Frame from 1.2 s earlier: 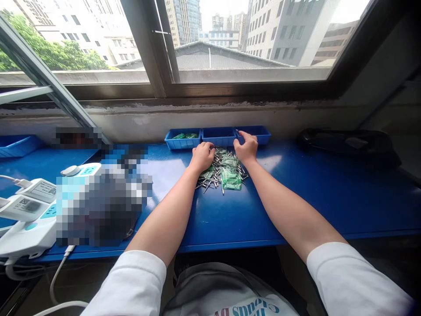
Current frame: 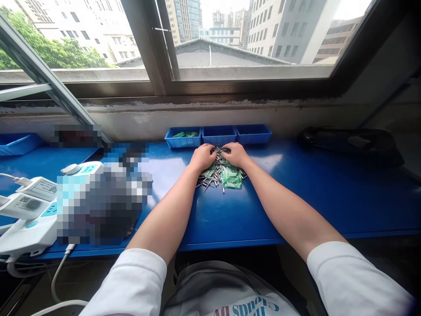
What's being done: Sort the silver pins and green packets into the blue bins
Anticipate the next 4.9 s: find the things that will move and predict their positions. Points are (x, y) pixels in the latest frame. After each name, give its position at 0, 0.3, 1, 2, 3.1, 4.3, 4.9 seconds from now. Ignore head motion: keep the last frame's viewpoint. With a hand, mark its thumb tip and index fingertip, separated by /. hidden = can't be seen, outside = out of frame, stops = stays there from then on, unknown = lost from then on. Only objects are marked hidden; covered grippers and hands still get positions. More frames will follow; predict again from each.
right hand: (222, 153)/(220, 150) (222, 153)/(220, 155) (221, 153)/(219, 149) (221, 148)/(221, 152) (224, 141)/(222, 147) (231, 145)/(236, 132) (222, 153)/(222, 150)

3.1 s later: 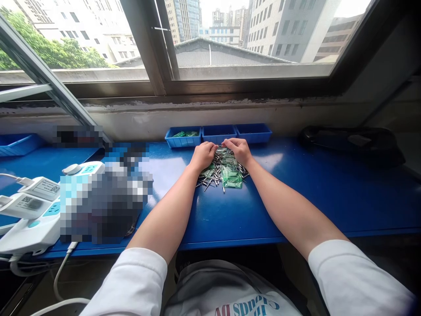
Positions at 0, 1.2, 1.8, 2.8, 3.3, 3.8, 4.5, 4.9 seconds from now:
silver pin: hidden hidden hidden (218, 149) (220, 147) (219, 144) (241, 124) (259, 124)
right hand: (224, 140)/(222, 146) (232, 144)/(236, 131) (222, 152)/(222, 149) (220, 152)/(218, 151) (221, 146)/(221, 152) (223, 143)/(222, 145) (239, 134)/(241, 126) (245, 141)/(256, 125)

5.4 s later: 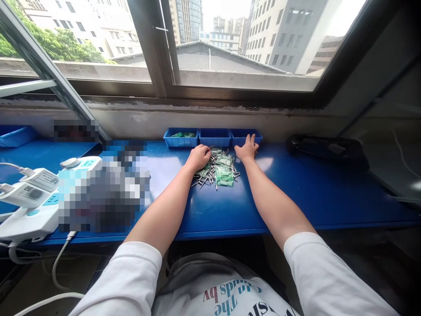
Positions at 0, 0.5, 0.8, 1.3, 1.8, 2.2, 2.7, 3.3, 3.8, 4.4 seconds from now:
silver pin: hidden hidden hidden (216, 155) (214, 152) (214, 149) (214, 149) (222, 140) (250, 132) hidden
right hand: (237, 148)/(247, 135) (215, 157)/(216, 153) (216, 157)/(215, 155) (216, 157)/(215, 156) (216, 155)/(213, 156) (216, 151)/(213, 152) (217, 149)/(216, 148) (226, 146)/(224, 142) (242, 146)/(247, 134) (236, 149)/(243, 135)

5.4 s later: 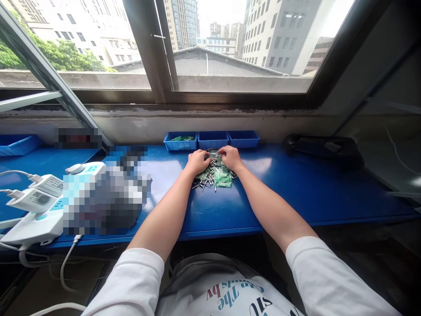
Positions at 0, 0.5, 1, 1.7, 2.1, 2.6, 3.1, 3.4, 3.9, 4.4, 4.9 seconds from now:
silver pin: (218, 154) (213, 151) (213, 150) (228, 138) (241, 135) hidden hidden hidden hidden hidden hidden
left hand: (211, 158)/(210, 157) (213, 154)/(213, 153) (210, 151)/(211, 155) (208, 153)/(208, 154) (208, 155)/(209, 155) (209, 156)/(209, 157) (210, 157)/(210, 158) (210, 157)/(210, 157) (212, 154)/(214, 149) (212, 153)/(213, 153) (211, 152)/(212, 153)
right hand: (223, 154)/(217, 153) (215, 147)/(217, 145) (215, 146)/(215, 148) (230, 145)/(230, 139) (234, 150)/(240, 137) (225, 151)/(227, 139) (215, 157)/(215, 157) (213, 157)/(215, 155) (215, 150)/(212, 147) stops

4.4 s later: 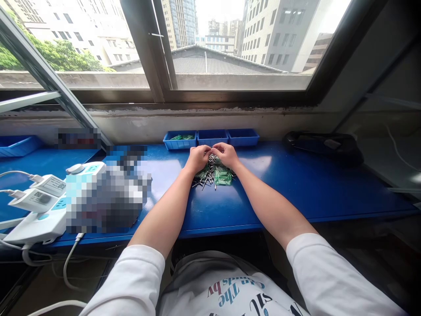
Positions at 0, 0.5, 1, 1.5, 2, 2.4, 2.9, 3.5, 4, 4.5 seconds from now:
silver pin: (212, 148) (212, 149) (221, 139) (241, 132) hidden hidden hidden hidden hidden hidden
right hand: (212, 150)/(212, 149) (215, 148)/(214, 148) (223, 146)/(222, 139) (232, 149)/(238, 134) (231, 149)/(238, 135) (223, 149)/(223, 138) (221, 151)/(220, 141) (218, 153)/(216, 143) (215, 153)/(212, 149) (216, 152)/(213, 150)

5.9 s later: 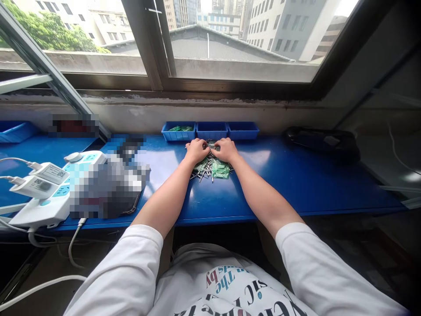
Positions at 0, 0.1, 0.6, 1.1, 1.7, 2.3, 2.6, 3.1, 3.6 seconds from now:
silver pin: (212, 146) (211, 146) (212, 145) (215, 142) (211, 141) (220, 133) (239, 125) hidden hidden
left hand: (208, 147)/(207, 146) (208, 148)/(207, 147) (209, 147)/(210, 147) (211, 146)/(212, 146) (206, 142)/(209, 143) (203, 142)/(204, 139) (204, 145)/(204, 143) (207, 147)/(206, 145) (209, 148)/(209, 147)
right hand: (212, 149)/(214, 146) (211, 150)/(213, 149) (214, 148)/(211, 147) (217, 138)/(216, 138) (214, 143)/(213, 139) (223, 138)/(221, 132) (233, 139)/(238, 127) (228, 140)/(230, 131) (214, 148)/(215, 150)

